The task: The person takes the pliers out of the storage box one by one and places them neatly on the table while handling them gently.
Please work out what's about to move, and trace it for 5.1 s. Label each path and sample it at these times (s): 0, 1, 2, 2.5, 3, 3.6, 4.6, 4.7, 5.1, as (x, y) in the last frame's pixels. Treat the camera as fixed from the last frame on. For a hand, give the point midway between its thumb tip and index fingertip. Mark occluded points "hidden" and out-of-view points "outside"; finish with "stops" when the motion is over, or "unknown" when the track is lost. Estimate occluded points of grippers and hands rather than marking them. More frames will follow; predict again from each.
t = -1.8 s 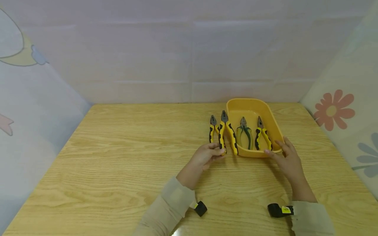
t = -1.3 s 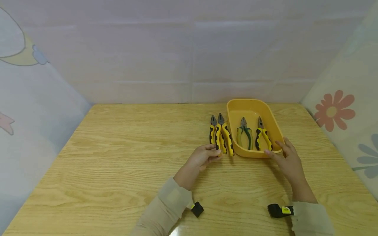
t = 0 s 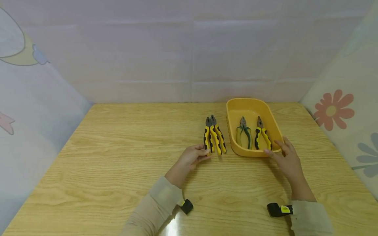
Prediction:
yellow and black pliers: (210, 132) (204, 132) stops
left hand: (212, 148) (207, 147) (202, 145) (202, 145) (203, 146) (204, 148) (203, 153) stops

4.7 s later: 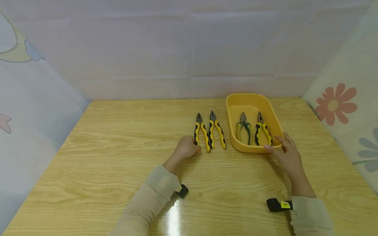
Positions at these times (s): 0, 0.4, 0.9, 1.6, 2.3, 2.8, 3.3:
left hand: (202, 150) (202, 151) (201, 151) (201, 147) (214, 141) (225, 138) (235, 134)

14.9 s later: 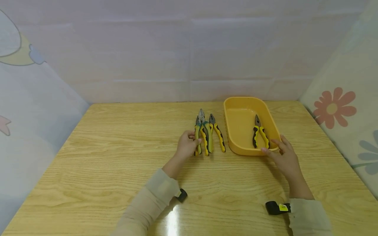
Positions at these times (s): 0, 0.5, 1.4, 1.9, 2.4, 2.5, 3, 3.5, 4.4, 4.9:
green-handled pliers: (203, 128) (196, 131) (188, 133) (185, 133) (184, 134) (183, 134) (182, 134) (183, 133) stops
left hand: (203, 137) (196, 138) (186, 138) (182, 140) (181, 141) stops

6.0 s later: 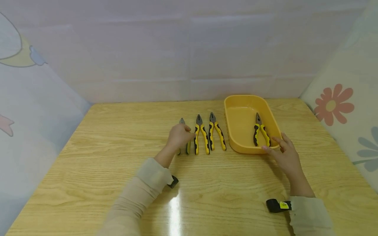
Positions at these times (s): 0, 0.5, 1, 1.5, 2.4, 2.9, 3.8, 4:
left hand: (198, 134) (210, 132) (224, 131) (238, 131) (256, 135) (261, 134) (264, 139) (264, 137)

